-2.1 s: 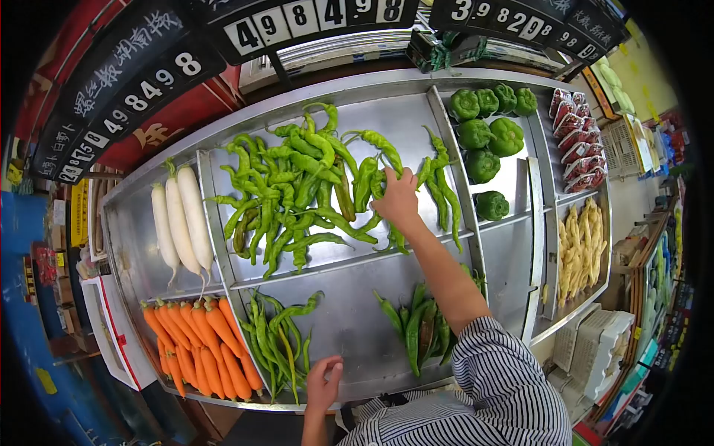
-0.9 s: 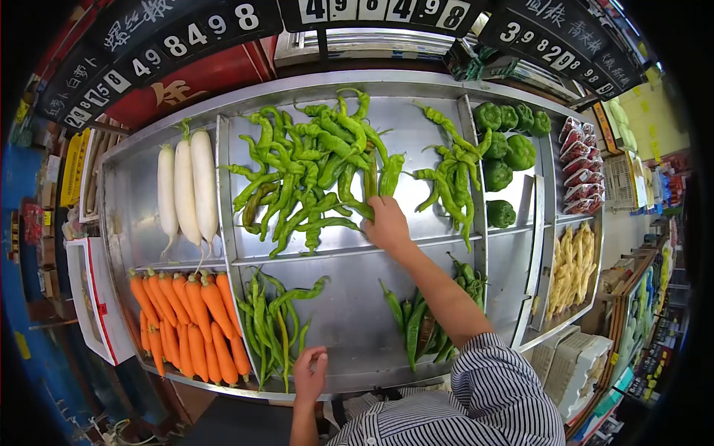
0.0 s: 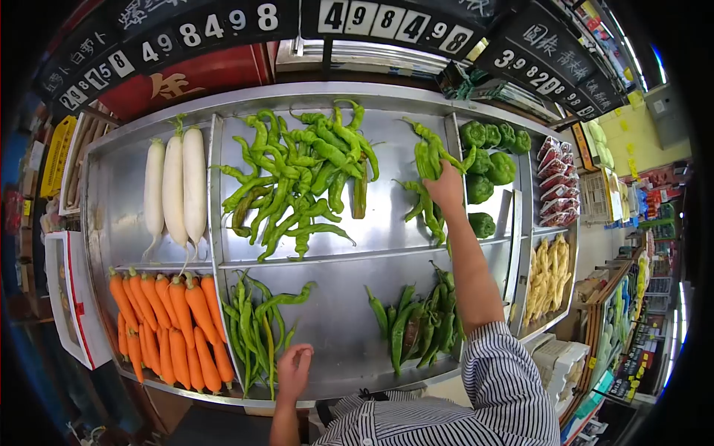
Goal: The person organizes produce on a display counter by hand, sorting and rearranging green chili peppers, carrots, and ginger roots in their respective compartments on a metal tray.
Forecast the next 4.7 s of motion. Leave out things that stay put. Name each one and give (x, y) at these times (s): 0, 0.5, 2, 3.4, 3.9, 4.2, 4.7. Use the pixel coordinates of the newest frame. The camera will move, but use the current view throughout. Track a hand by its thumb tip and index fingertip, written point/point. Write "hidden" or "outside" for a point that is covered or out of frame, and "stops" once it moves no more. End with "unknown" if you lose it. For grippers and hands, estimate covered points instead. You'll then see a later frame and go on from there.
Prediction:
green pepper with orange tip: (359, 192) (359, 192) (359, 192) (359, 192) (375, 186) (386, 189) (437, 137)
left hand: (308, 352)/(309, 349) (289, 360)/(289, 356) (292, 366)/(292, 361) (284, 369)/(284, 364) stops
right hand: (428, 181)/(442, 162) (348, 150)/(365, 139) (461, 175)/(470, 172) (434, 153)/(444, 130) (376, 185)/(390, 168) (386, 197)/(394, 180) (443, 148)/(445, 139)

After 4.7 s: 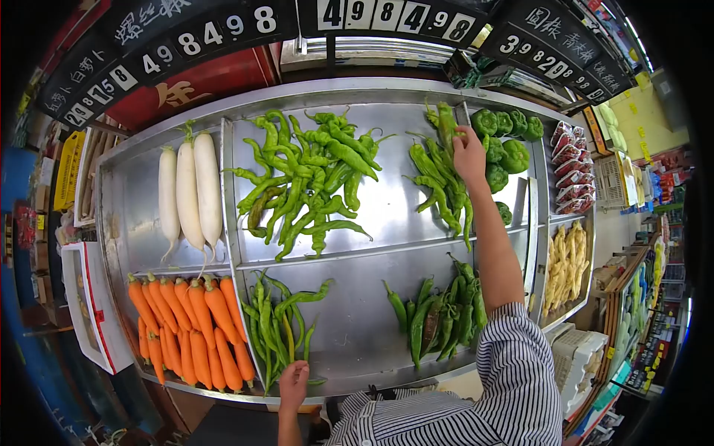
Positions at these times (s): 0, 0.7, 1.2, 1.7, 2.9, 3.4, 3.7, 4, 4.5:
bunch of twisted green chilies: hidden hidden hidden hidden (312, 213) (312, 213) (308, 212) (322, 212) (380, 193)
left hand: (306, 368)/(306, 364) (305, 367)/(304, 364) (309, 367)/(309, 364) (299, 368)/(299, 364) (310, 374)/(306, 368) (308, 381)/(303, 375) (301, 380)/(297, 373) (297, 380)/(293, 373) (302, 376)/(298, 368)
right hand: (455, 139)/(456, 129) (340, 155)/(345, 127) (446, 155)/(453, 134) (330, 141)/(358, 123) (347, 194)/(347, 176) (406, 158)/(401, 145) (326, 224)/(303, 208) (347, 229)/(328, 221) (411, 236)/(396, 219)

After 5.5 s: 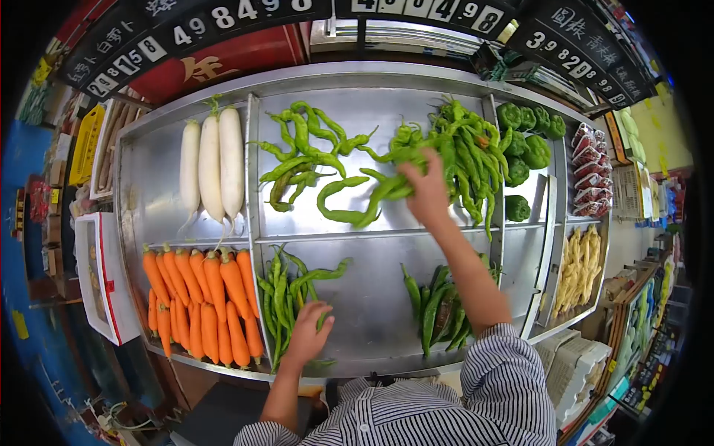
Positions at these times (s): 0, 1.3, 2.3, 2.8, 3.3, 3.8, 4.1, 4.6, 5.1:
large smooth darker green pepper: hidden (480, 221) (447, 232) (428, 247) (443, 275) (463, 276) (457, 257) (435, 187) (435, 187)
curled green chili: (335, 201) (329, 190) (359, 186) stops
bunch of twisted green chilies: (411, 156) (428, 155) (428, 155) hidden hidden hidden hidden hidden hidden
left hand: (331, 320)/(329, 310) (329, 201)/(314, 190) (372, 231)/(369, 216) (330, 307)/(324, 299) (380, 327)/(377, 317) (398, 350)/(392, 337) (400, 367)/(393, 356) (390, 333)/(385, 325) (401, 220)/(400, 181)
right hand: (407, 189)/(401, 167) (471, 251)/(485, 225) (453, 253)/(456, 236) (435, 264)/(436, 252) (448, 291)/(448, 278) (468, 293)/(463, 285) (464, 273)/(458, 264) (460, 217)/(470, 198) (474, 281)/(476, 273)

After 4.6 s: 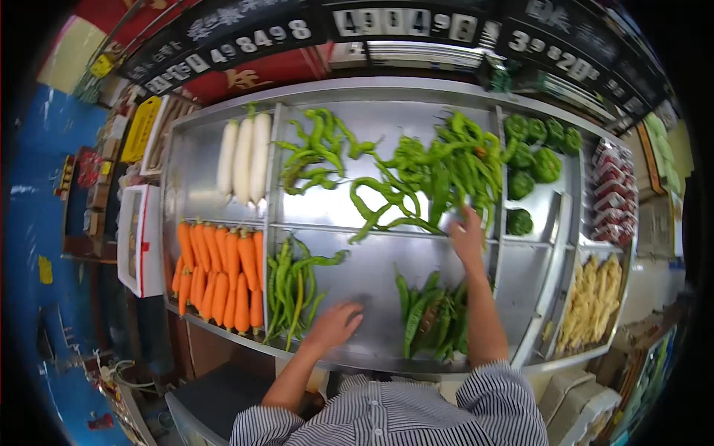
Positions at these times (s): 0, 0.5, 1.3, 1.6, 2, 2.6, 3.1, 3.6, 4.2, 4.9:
large smooth darker green pepper: (440, 190) (440, 190) (440, 190) (440, 190) (440, 190) (430, 176) (469, 243) (463, 227) (388, 186) (388, 186)
curled green chili: (364, 190) (361, 187) (304, 178) (306, 178) (306, 178) (306, 178) (306, 178) (306, 178) (306, 178) hidden
slender green chili: hidden hidden (394, 183) (394, 183) (365, 182) hidden hidden hidden hidden hidden
long wavy green chili: hidden hidden hidden hidden hidden hidden (402, 162) (394, 206) (380, 202) (380, 202)
left hand: (360, 318)/(359, 311) (394, 220)/(394, 184) (317, 209)/(318, 196) (320, 241)/(319, 227) (319, 279)/(316, 269) (318, 282)/(316, 276) (401, 182)/(390, 148) (356, 205)/(368, 186) (362, 220)/(366, 205) (387, 278)/(389, 269)
right hand: (452, 223)/(464, 206) (454, 285)/(458, 278) (389, 231)/(387, 211) (397, 226)/(396, 199) (375, 207)/(378, 187) (413, 170)/(428, 152) (457, 237)/(478, 215) (456, 218)/(477, 199) (468, 179)/(486, 159) (483, 190)/(490, 178)

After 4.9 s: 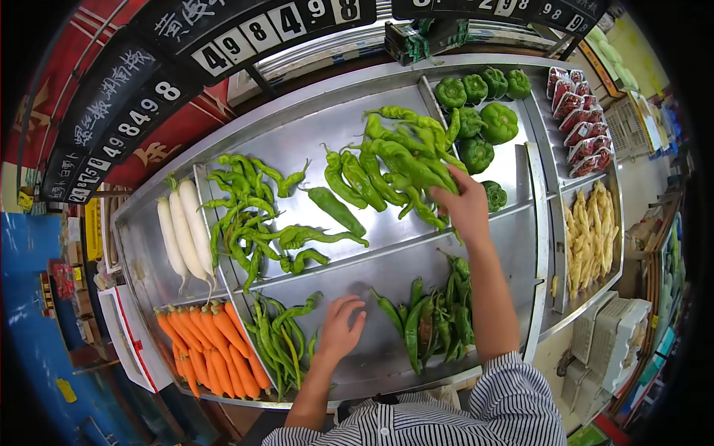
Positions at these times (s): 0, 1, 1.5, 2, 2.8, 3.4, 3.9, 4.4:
green pepper with orange tip: (404, 133) (404, 133) (421, 126) (271, 257) (222, 196) (251, 162) stops
handful of long green chilies: (415, 162) (237, 215) (235, 220) (235, 220) hidden hidden hidden hidden
handful of light green chilies: (415, 120) (420, 133) (432, 144) (303, 237) (245, 227) (245, 196) stops
thin pale green chili: hidden hidden hidden (366, 155) (376, 151) (352, 187) (293, 221) (319, 229)
left hand: (363, 315)/(362, 306) (255, 235)/(224, 228) (293, 281)/(268, 269) (284, 276)/(289, 239) (215, 203)/(227, 200) (253, 241)/(228, 232) (250, 225)/(239, 211) (324, 242)/(325, 224)
right hand: (434, 189)/(439, 170) (410, 183)/(407, 150) (441, 166)/(444, 141) (308, 295)/(302, 258) (376, 161)/(384, 148) (368, 180)/(372, 177) (360, 194)/(357, 177) (441, 204)/(448, 185)

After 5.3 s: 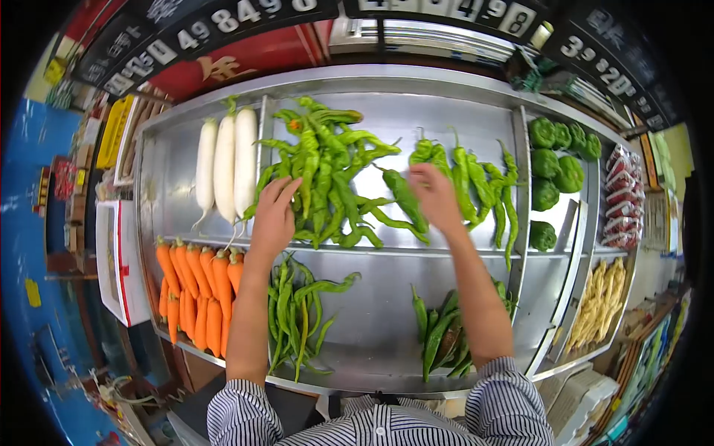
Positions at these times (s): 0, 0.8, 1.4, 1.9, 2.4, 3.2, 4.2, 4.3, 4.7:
green pepper with orange tip: (337, 116) (337, 116) (337, 116) (332, 115) (385, 92) (330, 150) stops
left hand: (290, 205)/(299, 182) (289, 237)/(268, 224) (289, 208)/(283, 190) (296, 241)/(278, 222) (291, 289)/(275, 271) (315, 326)/(303, 310) (375, 341)/(370, 323) (383, 342)/(378, 324) (397, 345)/(393, 327)
right hand: (410, 182)/(411, 169) (427, 220)/(432, 205) (422, 213)/(427, 207) (345, 116)/(339, 103) (387, 108)/(385, 106) (358, 165)/(365, 154) (483, 207)/(516, 186) (489, 211)/(515, 187) (507, 229)/(533, 197)

